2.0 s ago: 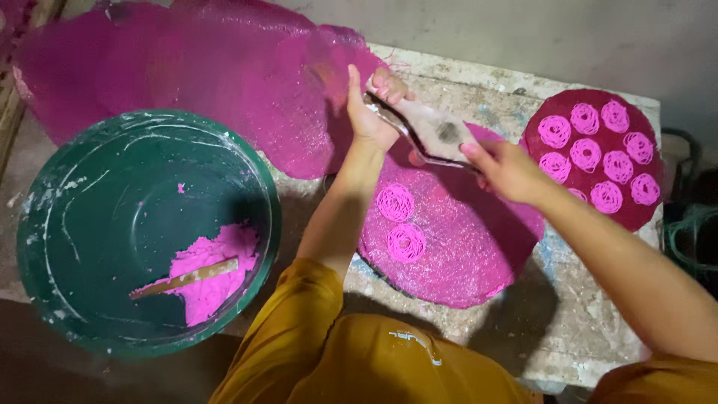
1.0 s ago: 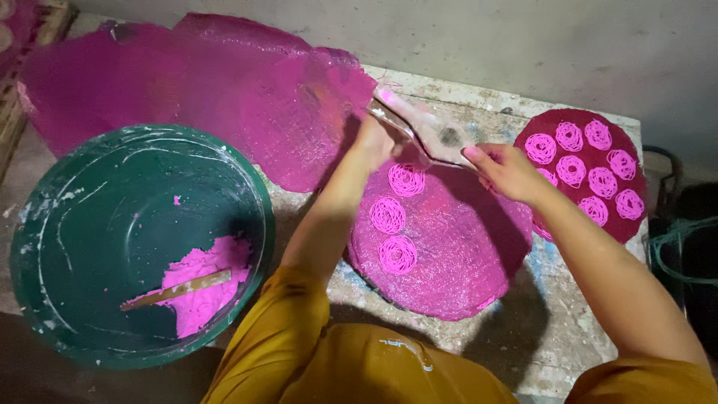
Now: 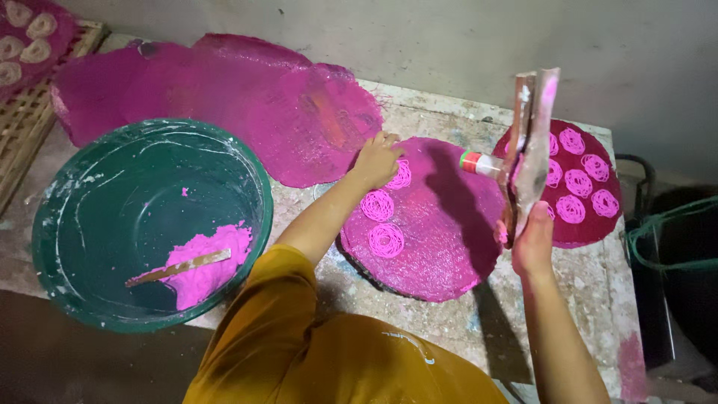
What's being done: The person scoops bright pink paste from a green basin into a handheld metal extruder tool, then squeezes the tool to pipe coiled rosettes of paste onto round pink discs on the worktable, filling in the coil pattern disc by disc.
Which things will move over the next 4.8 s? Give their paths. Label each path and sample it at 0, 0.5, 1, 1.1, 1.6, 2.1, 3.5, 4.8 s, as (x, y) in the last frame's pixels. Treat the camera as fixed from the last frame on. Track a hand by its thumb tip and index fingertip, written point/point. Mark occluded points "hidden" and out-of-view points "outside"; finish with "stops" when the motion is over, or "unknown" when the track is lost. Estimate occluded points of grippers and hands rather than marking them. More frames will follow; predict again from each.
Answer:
metal extruder press: (527, 168) (550, 195) (506, 184) (420, 208) (185, 347) (188, 237) (73, 233) (112, 235)
flat wooden spatula: (179, 268) (179, 268) (179, 268) (179, 268) (179, 268) hidden (179, 259) (156, 231)
left hand: (401, 163)/(409, 152) (409, 156)/(416, 161) (419, 186)/(441, 132) (400, 229)/(434, 179) (200, 341)/(213, 299) (139, 278)/(159, 270) (101, 234)/(55, 213) (133, 248)/(92, 202)
right hand: (548, 200)/(506, 212) (570, 239)/(522, 234) (513, 230)/(495, 235) (453, 257)/(459, 231) (229, 325)/(256, 307) (232, 197)/(220, 183) (225, 249)/(218, 238) (191, 224)/(205, 231)

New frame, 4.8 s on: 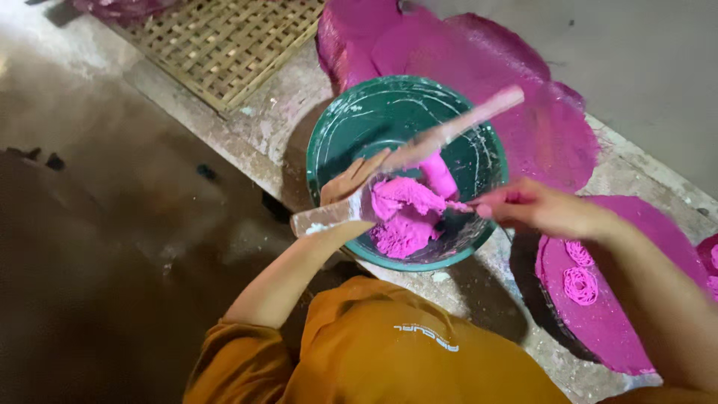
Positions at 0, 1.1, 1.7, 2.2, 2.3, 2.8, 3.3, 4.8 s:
metal extruder press: (384, 185) (386, 159) (357, 144) (381, 142) (377, 141) (480, 198) (479, 304) (621, 345)
flat wooden spatula: (432, 202) (419, 157) (410, 150) (419, 165) (410, 181) (405, 216) (399, 251) (399, 251)
left hand: (390, 203)/(387, 152) (379, 176)/(379, 131) (377, 165)/(357, 122) (392, 161)/(386, 130) (390, 156)/(373, 120) (438, 252)/(440, 247) (472, 324)/(492, 295) (588, 243)/(611, 237)
right hand: (471, 212)/(462, 219) (508, 191)/(488, 173) (460, 185)/(446, 159) (440, 191)/(432, 171) (433, 203)/(425, 181) (548, 188)/(486, 143) (498, 327)/(506, 303) outside/(599, 382)

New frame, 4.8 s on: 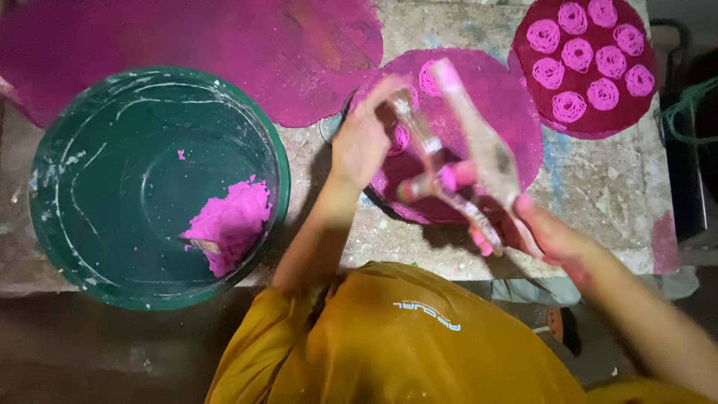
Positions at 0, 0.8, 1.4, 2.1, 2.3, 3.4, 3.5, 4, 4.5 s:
metal extruder press: (466, 168) (454, 152) (448, 142) (476, 137) (459, 160) (466, 103) (464, 99) (481, 96) (482, 116)
left hand: (362, 106)/(392, 80) (365, 81)/(384, 91) (371, 71)/(397, 75) (384, 153)/(387, 128) (360, 73)/(413, 68) (380, 35)/(403, 53) (385, 29)/(412, 39) (423, 92)/(430, 102) (400, 32)/(445, 28)
right hand: (519, 196)/(470, 210) (487, 172)/(496, 208) (488, 163)/(490, 191) (510, 159)/(497, 184) (504, 167)/(486, 206) (506, 119)/(511, 148) (501, 117)/(509, 153) (509, 119)/(511, 149) (525, 124)/(511, 168)

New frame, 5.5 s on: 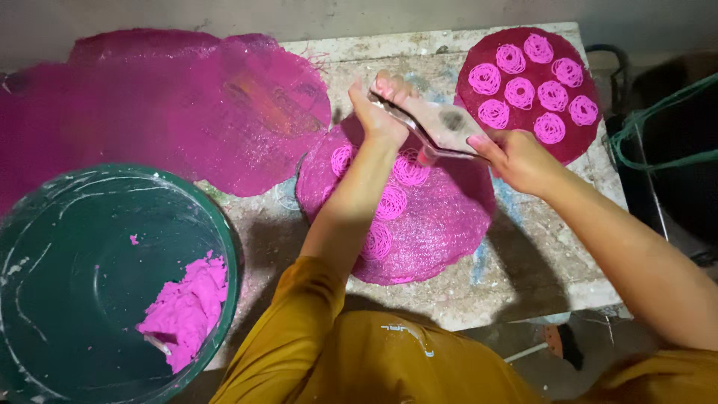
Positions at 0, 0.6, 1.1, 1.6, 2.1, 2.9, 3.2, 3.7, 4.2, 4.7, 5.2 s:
metal extruder press: (438, 127) (459, 109) (416, 170) (315, 374) (213, 284) (99, 275) (38, 324) (89, 330) (94, 316) (163, 272) (125, 247)
flat wooden spatula: (157, 341) (157, 341) (157, 341) (157, 341) (157, 341) (157, 341) (144, 308) (209, 266) (208, 317) (160, 307) (120, 287)
left hand: (353, 66)/(376, 88) (403, 108)/(410, 111) (404, 199)/(413, 164) (300, 348)/(324, 317) (192, 342)/(216, 313) (128, 276)/(74, 249) (69, 301)/(41, 291) (116, 304)/(62, 298) (122, 291)/(68, 276) (185, 284)/(173, 247) (149, 256)/(108, 225)
right hand: (472, 140)/(480, 156) (478, 131)/(482, 155) (460, 236)/(466, 200) (357, 395)/(376, 352) (251, 229)/(225, 234) (125, 318)/(75, 314) (171, 312)/(167, 295) (230, 267)/(216, 263) (230, 312)/(227, 298) (189, 294)/(177, 286) (186, 277)/(168, 268)

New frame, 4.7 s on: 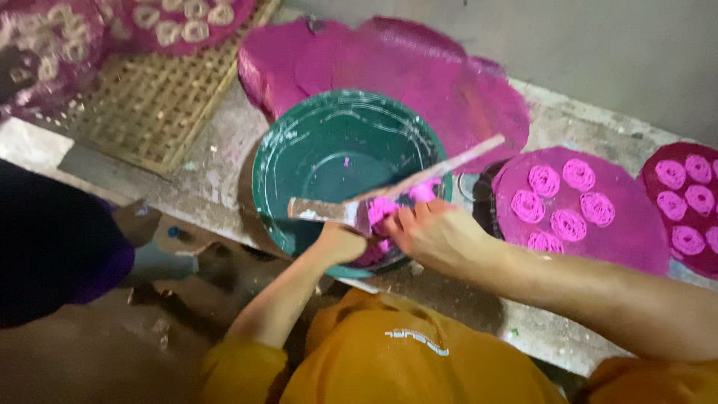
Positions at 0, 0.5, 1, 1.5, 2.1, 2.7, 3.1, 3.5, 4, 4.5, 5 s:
metal extruder press: (376, 208) (367, 175) (346, 156) (349, 152) (284, 140) (570, 279) (566, 299) (639, 284) (695, 309) (597, 289) (573, 263)
flat wooden spatula: (387, 228) (397, 195) (390, 183) (436, 133) (369, 164) (361, 244) stops
round pink mesh disc: (580, 219) (580, 219) (580, 219) (580, 219) (580, 219) (580, 219) (580, 219) (580, 219) (549, 231) (579, 239) (579, 239)
left hand: (386, 225)/(393, 193) (377, 190)/(368, 154) (361, 163)/(342, 125) (343, 190)/(343, 178) (313, 172)/(307, 157) (514, 302)/(515, 282) (551, 326)/(555, 309) (544, 257)/(545, 212) (466, 211)/(468, 191) (538, 189)/(601, 195) (511, 176)/(530, 192)
right hand: (413, 229)/(408, 219) (446, 211)/(436, 198) (429, 213)/(418, 190) (475, 162)/(466, 139) (403, 200)/(395, 183) (674, 294)/outside (594, 336)/(645, 288) (648, 366)/(603, 315) (684, 370)/(651, 329) (636, 316)/(588, 331) (610, 292)/(598, 330)

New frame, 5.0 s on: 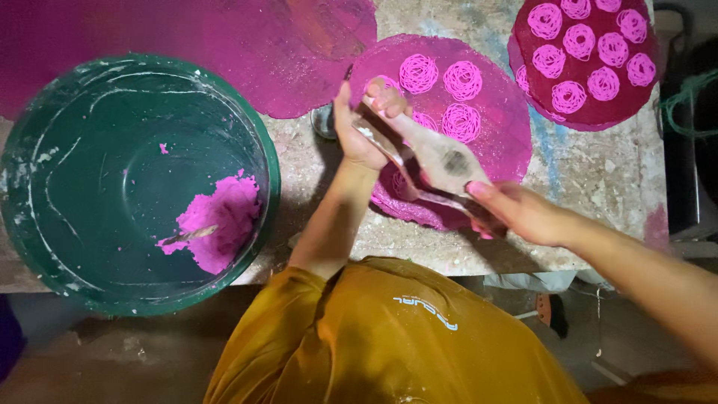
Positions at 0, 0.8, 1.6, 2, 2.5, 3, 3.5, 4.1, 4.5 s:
metal extruder press: (435, 166) (442, 143) (479, 197) (480, 164) (488, 157) (498, 136) (502, 162) (534, 144) (532, 143)
left hand: (343, 84)/(368, 99) (357, 73)/(406, 86) (402, 96)/(449, 105) (404, 67)/(427, 96) (409, 70)/(428, 95) (451, 103)/(475, 137) (425, 121)/(416, 121) (455, 54)/(475, 88) (458, 53)/(478, 85)
right hand: (476, 184)/(477, 221) (477, 168)/(482, 196) (526, 208)/(500, 245) (518, 183)/(513, 216) (526, 175)/(529, 210) (532, 165)/(530, 192) (554, 182)/(538, 222) (567, 162)/(561, 189) (566, 159)/(564, 188)

